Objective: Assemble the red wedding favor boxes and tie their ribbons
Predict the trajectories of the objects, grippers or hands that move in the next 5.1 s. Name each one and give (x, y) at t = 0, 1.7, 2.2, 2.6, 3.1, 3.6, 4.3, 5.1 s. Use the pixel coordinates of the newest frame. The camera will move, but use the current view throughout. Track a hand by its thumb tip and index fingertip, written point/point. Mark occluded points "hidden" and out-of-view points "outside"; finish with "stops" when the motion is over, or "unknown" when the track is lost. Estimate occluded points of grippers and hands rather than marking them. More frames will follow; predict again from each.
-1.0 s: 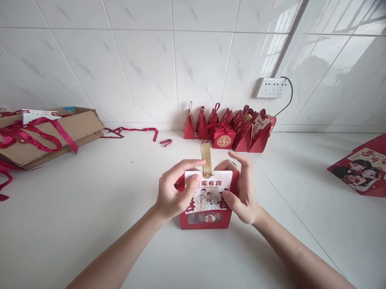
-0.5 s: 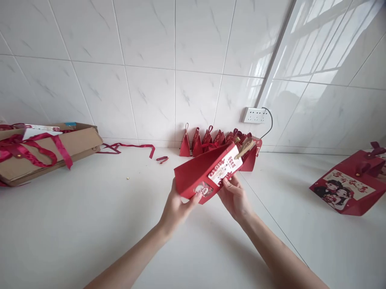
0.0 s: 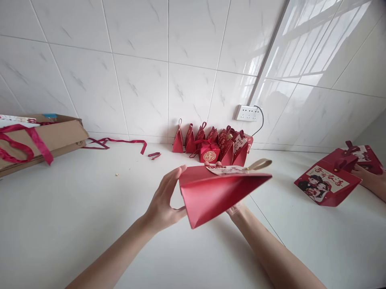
red window favor box with wedding couple card: (217, 191) (202, 176) (214, 196) (200, 181) (195, 183) (190, 233) (189, 212) (189, 212)
left hand: (194, 202)/(178, 170) (182, 190)/(180, 166) (195, 226)/(184, 169) (178, 176)/(181, 168) (174, 174)/(186, 182) (172, 172)/(181, 176) (186, 188)/(185, 193) (189, 185)/(186, 189)
right hand: (219, 174)/(211, 166) (220, 182)/(211, 179) (224, 184)/(215, 176) (218, 177)/(214, 196) (213, 176)/(209, 197) (200, 190)/(200, 203) (206, 192)/(206, 185) (205, 193)/(206, 179)

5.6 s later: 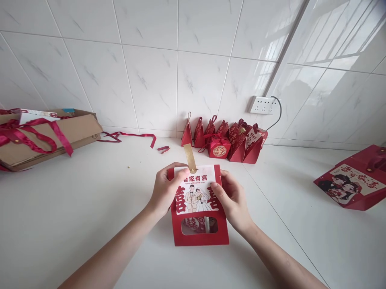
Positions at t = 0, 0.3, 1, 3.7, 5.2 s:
red window favor box with wedding couple card: (198, 206) (199, 205) (219, 167) hidden hidden
left hand: (190, 168)/(189, 172) (187, 169)/(190, 171) (205, 186)/(188, 158) (201, 198)/(203, 200) (200, 205)/(205, 207)
right hand: (212, 180)/(208, 175) (212, 179)/(209, 175) (240, 164)/(237, 156) unknown

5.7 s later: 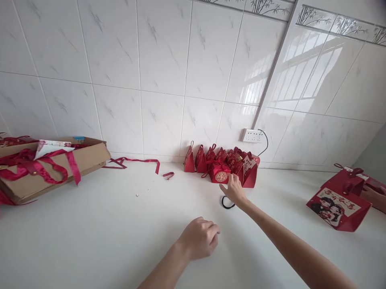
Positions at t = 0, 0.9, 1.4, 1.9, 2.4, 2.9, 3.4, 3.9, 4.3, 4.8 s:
small red box with satin bow and gold emblem: (220, 173) (219, 194) (222, 199) (215, 208) (209, 210) (206, 208) (210, 207) stops
left hand: (212, 233)/(217, 236) (205, 212)/(202, 192) (196, 206)/(195, 189) (199, 202)/(200, 188) (194, 199)/(196, 191) (204, 207)/(193, 187) (202, 201)/(197, 206) (199, 198)/(197, 206) (202, 200)/(197, 207) (198, 200)/(196, 207)
right hand: (221, 184)/(226, 174) (225, 189)/(209, 193) (240, 198)/(223, 189) (226, 227)/(228, 198) (221, 231)/(221, 197) (234, 205)/(220, 197) (222, 202)/(225, 210) (224, 201)/(227, 210) (225, 200)/(228, 210) (225, 199)/(225, 207)

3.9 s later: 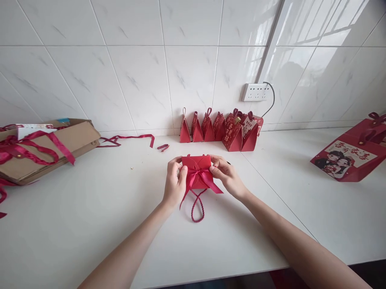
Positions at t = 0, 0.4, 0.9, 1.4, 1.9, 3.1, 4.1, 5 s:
small red box with satin bow and gold emblem: (197, 173) (198, 174) (198, 175) (199, 174) (201, 171) (241, 146) (215, 142) (215, 142)
black hair tie: (224, 167) (224, 167) (224, 167) (224, 167) (224, 167) (224, 167) (224, 167) (206, 182)
left hand: (185, 167)/(184, 175) (188, 168)/(184, 176) (184, 169)/(184, 176) (184, 168)/(185, 177) (195, 178)/(185, 166) (194, 187)/(198, 167) (196, 192)/(206, 180) (202, 197)/(207, 182)
right hand: (211, 167)/(216, 176) (212, 166)/(217, 176) (213, 165)/(214, 173) (217, 165)/(212, 163) (204, 187)/(209, 152) (243, 146)/(260, 140) (217, 168)/(217, 161) (209, 187)/(207, 189)

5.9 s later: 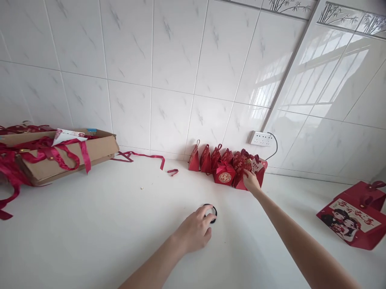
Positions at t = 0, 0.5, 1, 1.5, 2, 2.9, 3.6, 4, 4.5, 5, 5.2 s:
red floral favor box with gold loop: (242, 173) (236, 195) (240, 222) (249, 230) (292, 237) (282, 236) (284, 234) (285, 234) (282, 228) stops
black hair tie: (209, 213) (217, 217) stops
left hand: (207, 229)/(215, 219) (209, 209)/(202, 189) (199, 197)/(197, 204) (206, 206)/(199, 215) (226, 229)/(226, 213) (220, 217)/(233, 210) (220, 215)/(231, 208) (220, 215)/(232, 209) (221, 215)/(232, 209) (222, 217)/(234, 211) (222, 217)/(235, 211)
right hand: (241, 173)/(240, 169) (252, 188)/(242, 189) (231, 206)/(226, 203) (243, 208)/(229, 200) (246, 224)/(253, 227) (232, 219)/(229, 213) (230, 218)/(233, 222) (230, 218)/(233, 222) (232, 217)/(233, 223) (231, 219)/(235, 226) (233, 221)/(236, 226)

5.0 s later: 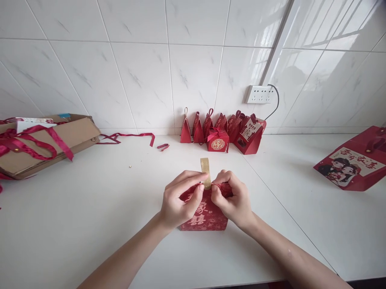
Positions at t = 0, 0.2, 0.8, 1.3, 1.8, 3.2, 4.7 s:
red floral favor box with gold loop: (203, 210) (203, 210) (204, 208) (208, 161) (212, 161) (213, 162) (212, 170)
left hand: (201, 184)/(212, 176) (201, 184)/(213, 176) (198, 183)/(207, 176) (174, 162)/(170, 154) (212, 190)/(201, 166) (197, 173)/(191, 154) (193, 201)/(178, 156)
right hand: (213, 185)/(217, 190) (214, 186)/(217, 191) (218, 192)/(218, 178) (221, 163)/(217, 160) (225, 165)/(223, 159) (227, 161)/(216, 187) (218, 184)/(210, 198)

